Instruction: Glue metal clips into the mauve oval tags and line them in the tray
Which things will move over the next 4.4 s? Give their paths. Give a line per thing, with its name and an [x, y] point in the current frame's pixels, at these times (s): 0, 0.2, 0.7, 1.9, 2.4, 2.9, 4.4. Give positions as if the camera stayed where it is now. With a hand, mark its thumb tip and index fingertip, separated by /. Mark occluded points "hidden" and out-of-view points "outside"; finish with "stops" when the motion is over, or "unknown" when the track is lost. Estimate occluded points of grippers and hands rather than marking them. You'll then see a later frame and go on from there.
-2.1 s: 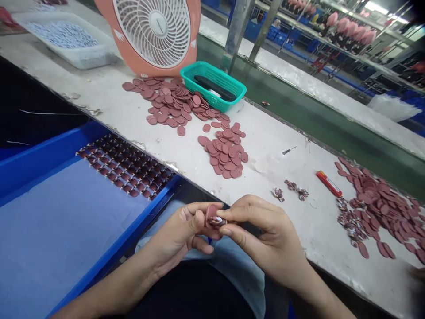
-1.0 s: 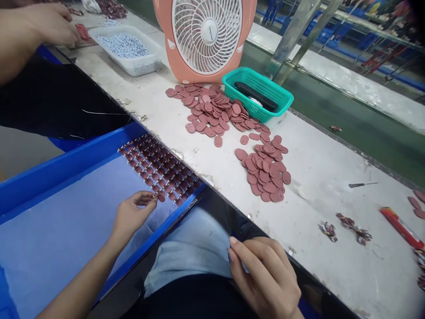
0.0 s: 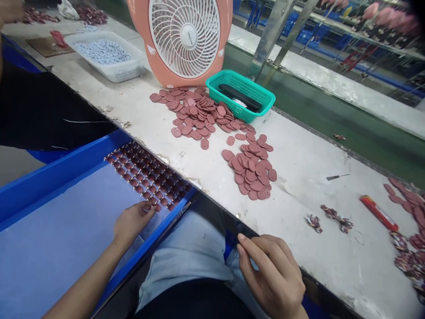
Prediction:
translucent glue bottle: [300, 185] [300, 185] [310, 187] [316, 267] outside outside outside
mauve oval tag: hidden hidden [264, 195] [245, 252] [252, 261] [261, 269] [256, 266]
left hand: [155, 206]/[151, 208] [156, 200]/[153, 196] [270, 238]/[273, 203] [250, 248]/[247, 239] [253, 260]/[255, 248] [266, 275]/[263, 257] [265, 267]/[260, 253]
right hand: [249, 244]/[243, 240] [301, 227]/[321, 219] [306, 190]/[303, 186] [312, 275]/[321, 250] outside/[355, 292] outside/[346, 305] outside/[330, 289]

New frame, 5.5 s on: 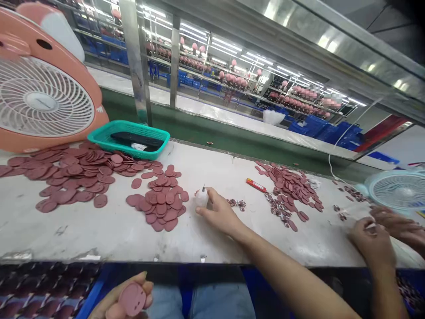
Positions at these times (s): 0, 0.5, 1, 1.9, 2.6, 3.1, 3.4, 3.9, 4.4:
metal clip: hidden [217, 145] [238, 137] outside outside outside outside outside outside
right hand: [197, 212]/[197, 195] [214, 140]/[217, 138] [233, 140]/[231, 139] outside outside outside outside outside outside

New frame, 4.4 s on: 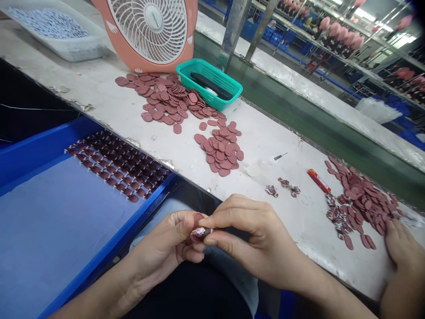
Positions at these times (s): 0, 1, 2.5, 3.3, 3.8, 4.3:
translucent glue bottle: [262, 167] [262, 167] [268, 173] [245, 200] [235, 211] [293, 247]
mauve oval tag: [198, 225] [122, 195] hidden hidden hidden hidden
metal clip: [201, 233] [115, 193] hidden hidden hidden hidden
mauve oval tag: hidden hidden [221, 183] [219, 209] [196, 205] [211, 210]
left hand: [198, 212]/[206, 232] [124, 191]/[122, 195] [218, 196]/[226, 182] [225, 223]/[215, 206] [204, 209]/[200, 197] [215, 209]/[213, 200]
right hand: [205, 238]/[201, 231] [165, 222]/[166, 221] [263, 178]/[267, 171] [224, 206]/[232, 192] [233, 217]/[238, 201] [307, 271]/[273, 225]

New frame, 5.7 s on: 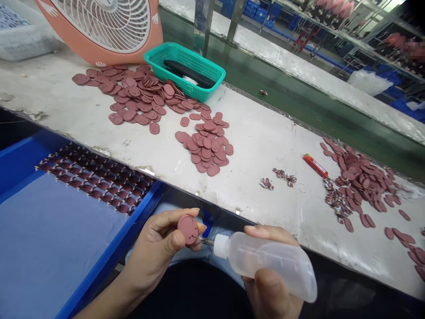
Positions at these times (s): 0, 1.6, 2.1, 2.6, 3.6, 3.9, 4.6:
translucent glue bottle: [267, 261] [242, 171] stops
mauve oval tag: [188, 229] hidden hidden [179, 214] [174, 259] [175, 258] [168, 270]
metal clip: hidden [316, 80] [306, 99] [334, 83] hidden hidden hidden
right hand: [258, 276]/[252, 233] [252, 172]/[255, 145] [301, 96]/[304, 95] [318, 103]/[320, 99] [191, 272]/[180, 271] [187, 279]/[174, 279] [181, 297]/[166, 305]

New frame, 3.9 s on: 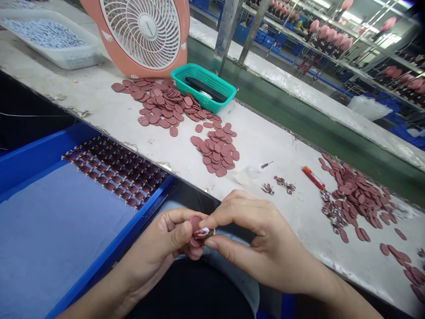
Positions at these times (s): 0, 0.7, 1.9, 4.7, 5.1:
mauve oval tag: [196, 228] [196, 233] [184, 224] hidden [63, 164]
metal clip: [205, 233] [209, 249] [198, 230] hidden [57, 161]
left hand: [197, 223]/[204, 231] [198, 232]/[207, 229] [181, 220]/[193, 224] unknown
right hand: [207, 241]/[201, 235] [203, 250]/[197, 248] [189, 241]/[183, 233] [249, 193]/[278, 178] [241, 179]/[246, 177]

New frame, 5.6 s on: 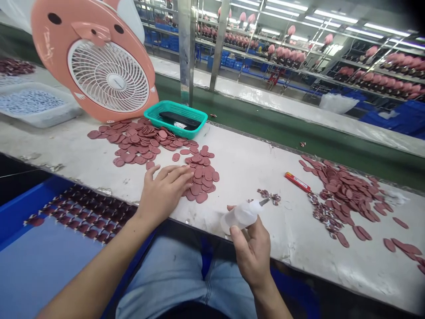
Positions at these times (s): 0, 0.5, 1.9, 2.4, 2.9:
translucent glue bottle: [242, 217] [235, 217] [277, 260] [248, 282] [242, 283]
mauve oval tag: hidden [184, 203] [183, 254] [180, 256] [178, 257]
left hand: [187, 183]/[192, 178] [180, 205]/[188, 199] [182, 258]/[187, 242] [183, 265]/[186, 245] [179, 267]/[183, 247]
right hand: [232, 224]/[232, 211] [223, 226]/[226, 214] [285, 270]/[256, 238] [261, 313]/[243, 258] [249, 311]/[238, 258]

